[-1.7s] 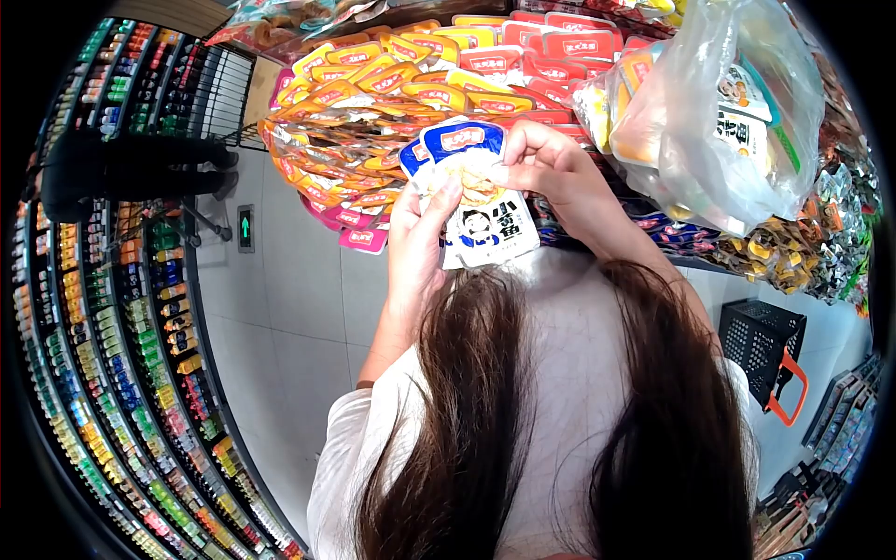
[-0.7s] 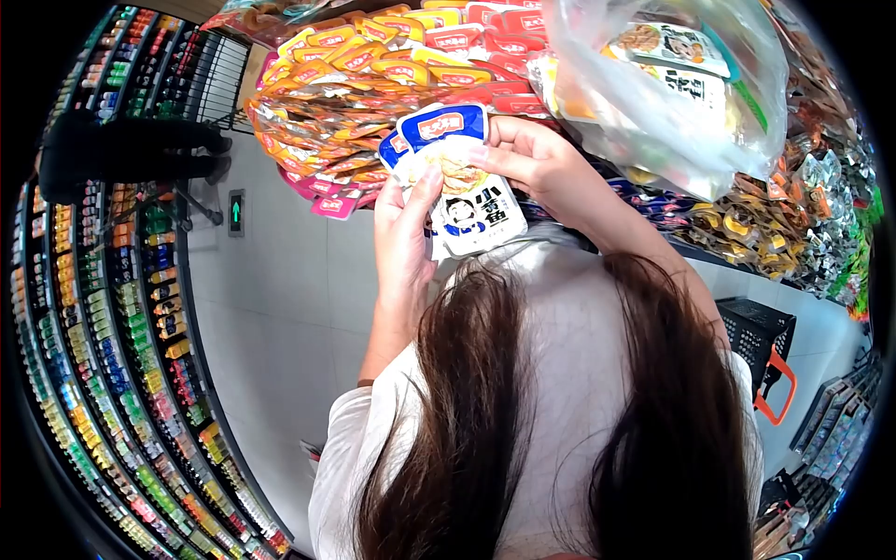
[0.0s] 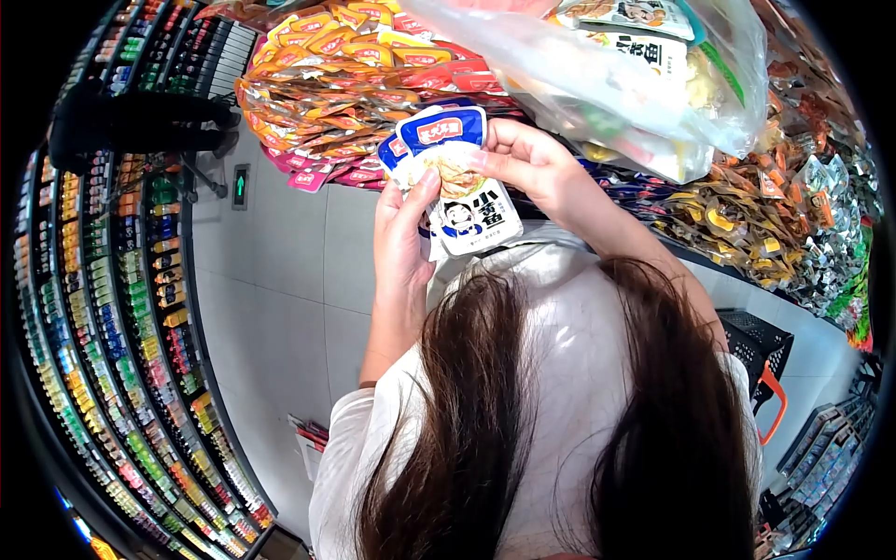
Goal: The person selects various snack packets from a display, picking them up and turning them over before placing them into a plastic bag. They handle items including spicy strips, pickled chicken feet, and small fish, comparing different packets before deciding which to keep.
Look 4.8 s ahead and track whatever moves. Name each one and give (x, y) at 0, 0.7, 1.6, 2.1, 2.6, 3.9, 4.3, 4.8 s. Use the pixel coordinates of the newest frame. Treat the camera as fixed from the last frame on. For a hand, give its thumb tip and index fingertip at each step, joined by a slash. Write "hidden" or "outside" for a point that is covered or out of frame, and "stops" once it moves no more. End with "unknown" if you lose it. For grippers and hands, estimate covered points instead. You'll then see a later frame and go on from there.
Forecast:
blue and white small fish snack packet: (463, 178) (529, 162) (462, 186) (475, 192) (794, 86) hidden hidden hidden
blue and white small fish snack packet: (420, 188) (400, 188) (425, 172) (445, 168) (759, 3) hidden hidden hidden
left hand: (426, 172)/(430, 152) (371, 182)/(390, 162) (418, 187)/(436, 160) (481, 221)/(468, 160) (502, 58)/outside (336, 179)/(323, 112) (282, 195)/(276, 193) (288, 190)/(285, 186)
right hand: (474, 158)/(457, 155) (551, 124)/(497, 112) (482, 177)/(484, 182) (483, 244)/(460, 134) unknown

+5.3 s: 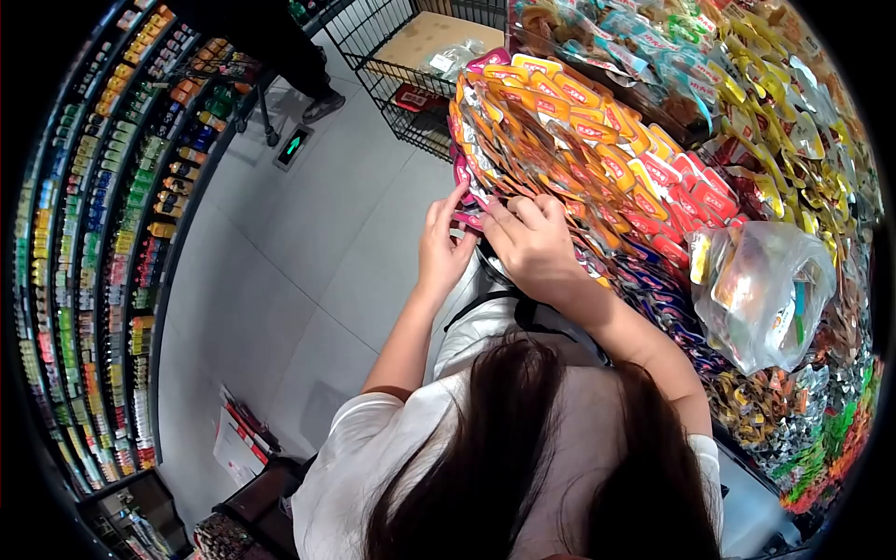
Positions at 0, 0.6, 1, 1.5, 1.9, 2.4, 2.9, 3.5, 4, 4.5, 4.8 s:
pink and white small fish snack packet: hidden (556, 256) (557, 226) (627, 221) (638, 231) (650, 228) (652, 240) (674, 260) (695, 332) (679, 337) (660, 324)
pink and white small fish snack packet: hidden (525, 246) (511, 222) (542, 239) (532, 247) (574, 239) (597, 249) (618, 254) (642, 305) (619, 300) (592, 276)
left hand: (473, 227)/(465, 183) (549, 262)/(560, 248) (548, 234)/(551, 216) (533, 234)/(557, 224) (531, 256)/(538, 231) (574, 255)/(574, 222) (599, 280)/(599, 269) (621, 291)/(618, 262) (632, 310)/(662, 271) (621, 307)/(640, 265) (602, 286)/(613, 247)
right hand: (500, 238)/(493, 218) (580, 221)/(571, 215) (565, 290)/(596, 230) (634, 255)/(616, 211) (665, 241)/(631, 219) (674, 236)/(647, 213) (674, 251)/(648, 232) (692, 280)/(671, 253) (712, 344)/(695, 321) (694, 352)/(680, 324) (681, 339)/(665, 310)

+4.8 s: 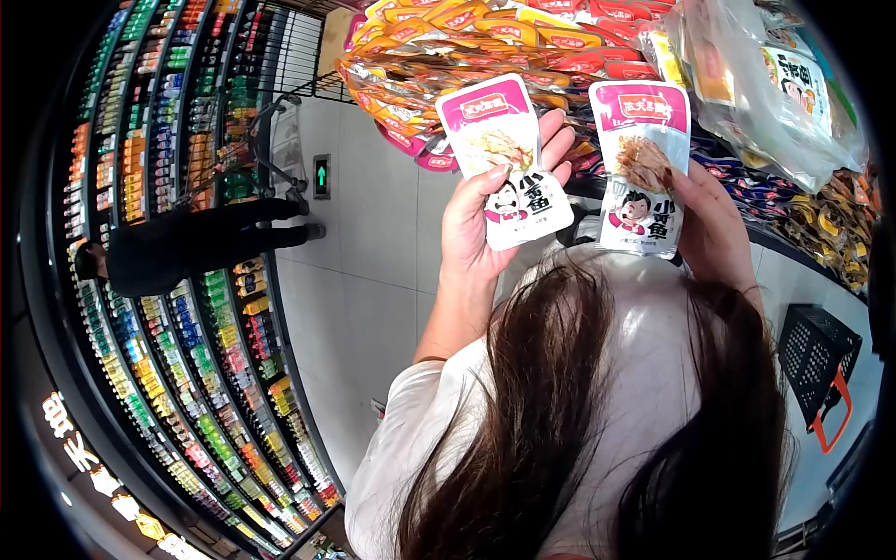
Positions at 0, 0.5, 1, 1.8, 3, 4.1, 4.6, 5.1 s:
pink and white small fish snack packet: (641, 167) (648, 146) (656, 132) (569, 147) (551, 145) (540, 143) (537, 145) (517, 137)
pink and white small fish snack packet: (504, 160) (516, 135) (526, 127) (528, 144) (509, 148) (493, 151) (492, 149) (526, 172)
left hand: (505, 167)/(526, 112) (527, 145)/(540, 97) (537, 132)/(549, 87) (556, 131)/(561, 115) (537, 127)/(542, 109) (529, 131)/(529, 109) (527, 133)/(525, 111) (469, 129)/(542, 95)
right hand: (678, 174)/(643, 146) (677, 162)/(647, 135) (686, 144)/(653, 118) (614, 170)/(602, 161) (619, 215)/(616, 204) (611, 222)/(599, 181) (625, 181)/(611, 175) (585, 221)/(577, 193)

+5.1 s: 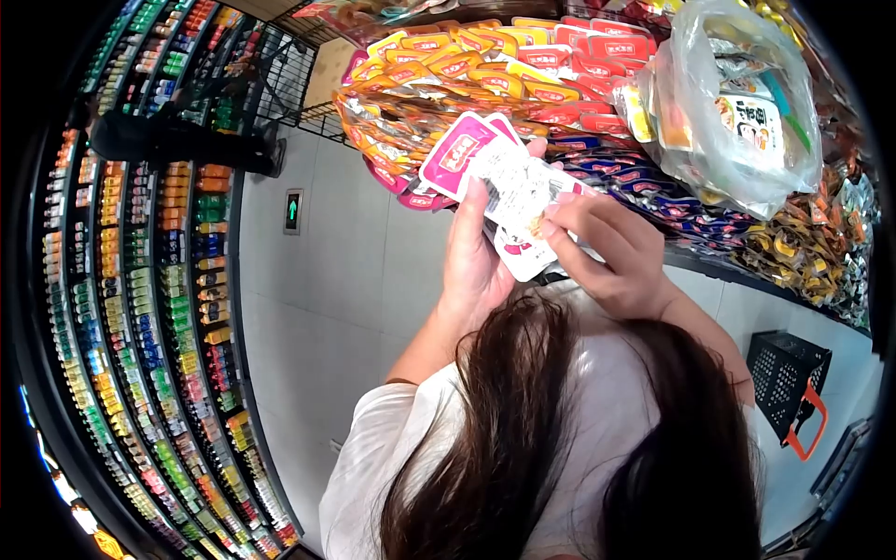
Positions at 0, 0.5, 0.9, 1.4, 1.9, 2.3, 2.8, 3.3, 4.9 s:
pink and white small fish snack packet: (507, 179) (531, 210) (566, 216) (567, 221) (569, 215) (570, 208) (574, 205) (567, 197) (567, 202)
pink and white small fish snack packet: (512, 210) (492, 220) (513, 220) (513, 219) (514, 219) (515, 212) (519, 201) (512, 196) hidden
left hand: (467, 169)/(529, 144) (524, 206)/(524, 179) (572, 237)/(560, 193) unknown
right hand: (561, 253)/(557, 228) (588, 232)/(585, 218) (591, 225)/(602, 239) (599, 227)/(600, 239) (599, 221)/(598, 228) (601, 216)/(597, 223) (604, 210)/(603, 218) (599, 200)/(597, 208) (594, 201)/(595, 208)

